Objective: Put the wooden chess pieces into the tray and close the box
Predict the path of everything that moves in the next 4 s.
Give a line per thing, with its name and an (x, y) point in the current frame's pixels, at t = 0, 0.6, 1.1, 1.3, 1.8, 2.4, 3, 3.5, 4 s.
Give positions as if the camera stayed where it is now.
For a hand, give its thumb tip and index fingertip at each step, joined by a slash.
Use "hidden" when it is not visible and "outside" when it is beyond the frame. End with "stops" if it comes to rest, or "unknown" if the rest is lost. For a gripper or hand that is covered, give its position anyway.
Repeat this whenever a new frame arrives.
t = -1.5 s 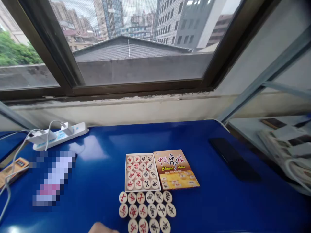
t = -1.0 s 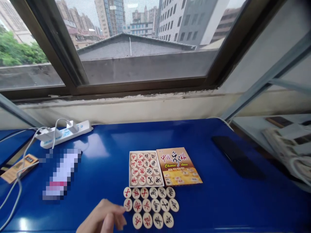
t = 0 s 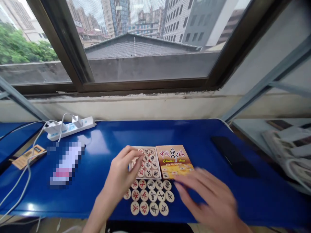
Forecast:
wooden chess piece, red general: hidden hidden hidden hidden hidden hidden (141, 159) (140, 161) (138, 182)
wooden chess piece, black character: (146, 158) (146, 158) (146, 158) (146, 158) (146, 158) (146, 159) (146, 157) (146, 159) (157, 177)
left hand: (140, 158)/(144, 160) (140, 155)/(142, 155) (139, 157)/(140, 156) (139, 157)/(141, 155) (140, 159)/(142, 157) (140, 159)/(144, 156) (140, 155)/(143, 155) (141, 156)/(144, 153) (133, 178)/(139, 171)
right hand: (173, 187)/(167, 179) (148, 159)/(145, 157) (148, 160)/(145, 157) (148, 159)/(144, 157) (147, 159)/(145, 159) (149, 159)/(144, 159) (147, 157)/(144, 158) (147, 156)/(144, 157) (164, 176)/(154, 170)

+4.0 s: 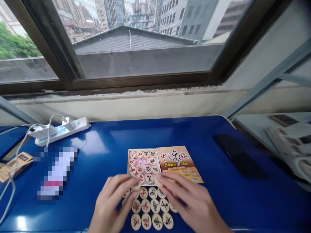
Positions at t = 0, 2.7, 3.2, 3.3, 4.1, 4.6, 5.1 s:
wooden chess piece, red general: (138, 185) (143, 194) stops
wooden chess piece, black character: (157, 181) (153, 192) stops

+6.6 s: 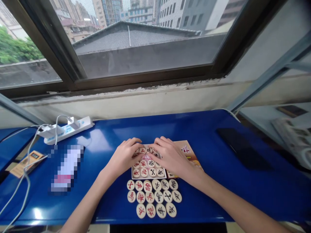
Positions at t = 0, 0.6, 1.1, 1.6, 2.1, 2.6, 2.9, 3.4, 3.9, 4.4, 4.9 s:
wooden chess piece, red soldier: (143, 151) (143, 151) (142, 143) (138, 190) (140, 186) stops
wooden chess piece, black cannon: (150, 150) (151, 150) (156, 141) (169, 187) (166, 185) stops
left hand: (142, 153)/(144, 149) (143, 154)/(144, 149) (141, 146)/(142, 140) (134, 196)/(139, 187) (138, 191)/(141, 180) (142, 189)/(141, 177) (141, 189)/(141, 177) (132, 151)/(133, 151) (135, 151)/(135, 150) (136, 150)/(135, 151) (137, 148)/(137, 150)
right hand: (149, 153)/(148, 148) (150, 152)/(151, 151) (159, 145)/(156, 140) (175, 192)/(168, 183) (171, 192)/(165, 183) (167, 191)/(170, 196) (166, 189)/(172, 196) (163, 159)/(160, 159) (155, 149)/(157, 151) (153, 149)/(156, 151) (154, 148)/(154, 148)

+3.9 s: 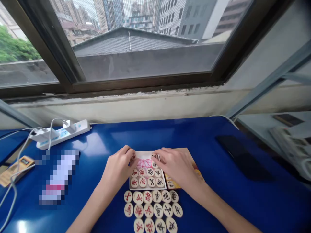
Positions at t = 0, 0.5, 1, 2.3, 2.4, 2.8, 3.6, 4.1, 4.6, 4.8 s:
wooden chess piece, red soldier: (133, 156) (133, 157) (133, 156) (124, 190) (123, 196) (128, 198) stops
wooden chess piece, black cannon: (155, 155) (153, 157) (154, 156) (180, 189) (182, 196) (176, 198) (174, 196) stops
left hand: (134, 158)/(134, 157) (135, 157)/(133, 158) (136, 156)/(136, 157) (122, 194)/(122, 186) (121, 204)/(120, 193) (125, 207)/(124, 193) (125, 206)/(126, 192) (122, 180)/(125, 174) (135, 161)/(138, 160) (135, 162)/(137, 159)
right hand: (154, 156)/(156, 158) (153, 156)/(156, 158) (154, 156)/(154, 155) (182, 192)/(179, 183) (185, 201)/(182, 191) (183, 203)/(177, 193) (181, 204)/(175, 193) (190, 185)/(183, 178) (154, 161)/(153, 163) (154, 165)/(153, 165)

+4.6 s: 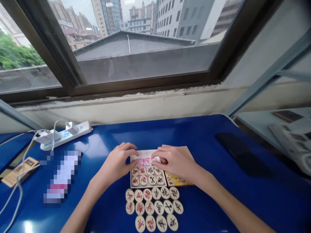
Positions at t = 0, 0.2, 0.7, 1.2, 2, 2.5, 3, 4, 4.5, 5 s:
wooden chess piece, red soldier: (134, 163) (134, 163) (135, 163) (135, 161) (138, 153) (139, 153) (140, 155) hidden hidden (151, 213)
wooden chess piece, black general: (154, 161) (154, 163) (154, 163) (154, 162) (153, 161) (153, 162) (153, 160) hidden hidden (161, 212)
left hand: (135, 160)/(138, 159) (135, 161)/(138, 158) (134, 161)/(137, 160) (135, 161)/(135, 157) (137, 155)/(142, 149) (138, 156)/(144, 149) (141, 158)/(143, 155) unknown

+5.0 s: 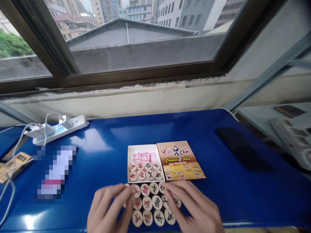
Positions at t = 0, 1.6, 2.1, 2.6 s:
wooden chess piece, red elephant: (140, 166) hidden hidden (138, 205)
wooden chess piece, black elephant: (148, 166) hidden hidden (167, 201)

